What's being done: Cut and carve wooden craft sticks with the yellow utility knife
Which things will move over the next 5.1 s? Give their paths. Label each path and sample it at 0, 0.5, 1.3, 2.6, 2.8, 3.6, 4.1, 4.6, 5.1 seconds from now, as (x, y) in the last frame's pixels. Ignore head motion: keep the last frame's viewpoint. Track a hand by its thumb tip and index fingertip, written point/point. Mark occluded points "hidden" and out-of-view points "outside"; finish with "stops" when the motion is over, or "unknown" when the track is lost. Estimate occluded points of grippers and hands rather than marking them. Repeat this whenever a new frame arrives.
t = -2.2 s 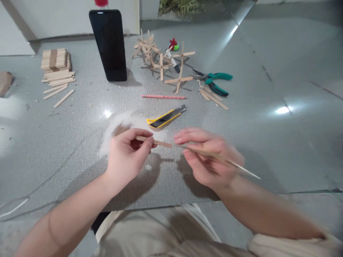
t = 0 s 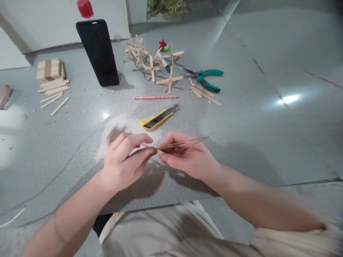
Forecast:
wooden craft stick: (154, 148) (154, 152) (155, 147) (156, 151) (160, 152) (159, 155) (155, 151) (151, 149) (154, 143)
clear plastic triangle ruler: (183, 143) (179, 150) (186, 150) (189, 161) (186, 163) (183, 165) (191, 158) (190, 155) (199, 139)
left hand: (149, 150)/(154, 153) (147, 150)/(152, 153) (148, 150)/(156, 152) (153, 155)/(157, 157) (151, 156)/(159, 157) (150, 154)/(160, 153) (142, 146)/(147, 150) (136, 135)/(138, 134) (151, 151)/(153, 152)
right hand: (159, 158)/(165, 157) (158, 159)/(162, 160) (161, 153)/(164, 155) (164, 159)/(167, 162) (165, 160)/(169, 164) (165, 164)/(169, 167) (165, 155)/(167, 159) (166, 153)/(167, 156) (177, 133)/(170, 136)

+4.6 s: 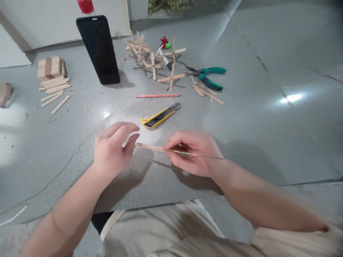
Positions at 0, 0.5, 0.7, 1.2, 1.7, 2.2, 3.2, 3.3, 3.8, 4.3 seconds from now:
wooden craft stick: (152, 147) (155, 141) (154, 139) (159, 144) (160, 143) (155, 138) (157, 139) (158, 140) (158, 142) (155, 147)
clear plastic triangle ruler: (192, 153) (201, 138) (212, 137) (200, 159) (199, 153) (206, 145) (197, 149) (196, 149) (195, 162) (177, 185)
left hand: (137, 133)/(139, 133) (152, 149)/(154, 150) (154, 149)/(153, 148) (156, 155)/(158, 154) (158, 155)/(159, 156) (157, 150)/(155, 148) (163, 148)/(163, 141) (164, 149)/(160, 141) (163, 153)/(159, 140) (160, 157)/(156, 147)
right hand: (167, 152)/(168, 155) (178, 132)/(171, 135) (214, 136)/(195, 131) (171, 155)/(172, 151) (172, 151)/(173, 153) (178, 146)/(177, 145) (168, 150)/(170, 152) (168, 150)/(169, 154) (167, 153)/(172, 161) (160, 160)/(170, 178)

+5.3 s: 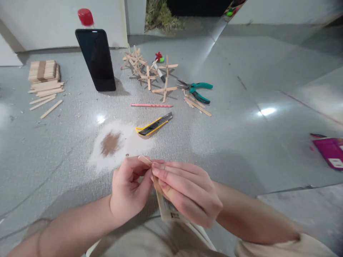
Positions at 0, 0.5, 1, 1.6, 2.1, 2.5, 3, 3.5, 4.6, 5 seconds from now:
wooden craft stick: (148, 162) (148, 158) (148, 156) (149, 156) (149, 157) (150, 157) (161, 163) (157, 159) (157, 162) (156, 163)
clear plastic triangle ruler: (168, 202) (174, 198) (172, 196) (168, 196) (167, 199) (172, 196) (202, 160) (195, 168) (199, 189) (198, 187)
left hand: (155, 176)/(150, 164) (153, 170)/(150, 156) (154, 171)/(150, 155) (154, 173)/(151, 155) (152, 171)/(151, 155) (152, 168)/(152, 153) (145, 163)/(156, 160) (149, 158)/(148, 158) (146, 161)/(149, 161) (146, 159)/(149, 162)
right hand: (158, 179)/(163, 191) (157, 174)/(162, 184) (158, 173)/(162, 184) (158, 171)/(161, 180) (157, 172)/(160, 181) (159, 169)/(160, 177) (177, 155)/(167, 150) (167, 162)/(167, 166) (165, 167)/(166, 176) (165, 168)/(165, 175)

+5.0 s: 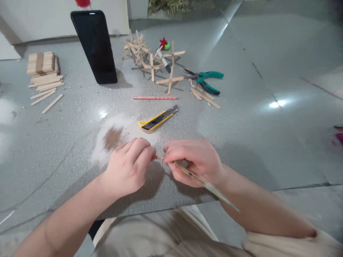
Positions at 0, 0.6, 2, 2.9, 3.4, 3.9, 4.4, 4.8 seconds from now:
wooden craft stick: (160, 158) (157, 155) (159, 155) (159, 155) (157, 155) (159, 153) (155, 150) (154, 151)
clear plastic triangle ruler: (206, 184) (208, 171) (209, 189) (204, 187) (203, 181) (209, 179) (199, 182) (192, 182)
left hand: (149, 155)/(152, 158) (136, 148)/(143, 151) (149, 154)/(153, 157) (148, 160)/(152, 167) (147, 156)/(150, 158) (149, 155)/(154, 155) (149, 151)/(150, 151) (146, 151)/(148, 154)
right hand: (169, 164)/(170, 171) (173, 159)/(171, 163) (170, 160)/(169, 169) (168, 162)/(167, 170) (168, 160)/(166, 166) (169, 158)/(168, 162) (166, 153)/(164, 160) (168, 157)/(158, 159)

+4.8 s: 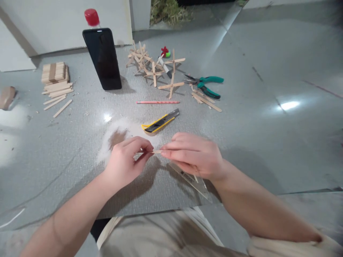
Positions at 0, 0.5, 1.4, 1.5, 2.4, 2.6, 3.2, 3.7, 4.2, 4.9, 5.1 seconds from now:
wooden craft stick: (156, 151) (156, 152) (144, 133) (143, 131) (133, 132) (131, 129) (143, 135) (148, 138) stops
clear plastic triangle ruler: (192, 180) (191, 182) (186, 133) stops
yellow utility knife: (161, 123) (161, 123) (161, 123) (160, 124) (189, 152) (204, 166) (204, 187) (201, 188) (197, 187) (195, 189) (194, 187)
left hand: (149, 151)/(151, 154) (146, 151)/(150, 155) (142, 142)/(145, 133) (139, 140)/(145, 131) (132, 135)/(138, 127) (135, 139)/(140, 125) (150, 146)/(148, 138) (155, 150)/(154, 143) stops
right hand: (170, 157)/(161, 159) (171, 156)/(160, 158) (190, 129)/(174, 119) (160, 134)/(159, 116) unknown

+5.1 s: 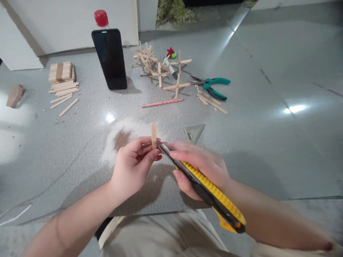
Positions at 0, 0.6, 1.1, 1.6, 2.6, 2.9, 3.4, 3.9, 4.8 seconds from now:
wooden craft stick: (154, 138) (155, 139) (158, 137) (159, 135) (162, 145) (161, 142) (160, 142) (149, 138) (162, 152)
yellow utility knife: (206, 188) (218, 178) (226, 169) (233, 153) (236, 145) (233, 142) (240, 152) (197, 135) (179, 127)
left hand: (161, 151)/(160, 144) (160, 152)/(161, 147) (160, 151)/(165, 144) (157, 151)/(159, 142) (146, 148)/(152, 152) (148, 146)/(152, 149) (150, 147)/(156, 147) (143, 140)/(145, 143) (153, 152)/(160, 155)
right hand: (177, 168)/(167, 156) (180, 161)/(173, 149) (187, 159)/(179, 145) (220, 157)/(188, 141) (208, 152)/(175, 138) (205, 150)/(173, 136) (197, 157)/(169, 137) (175, 152)/(173, 145) (158, 165)/(159, 160)

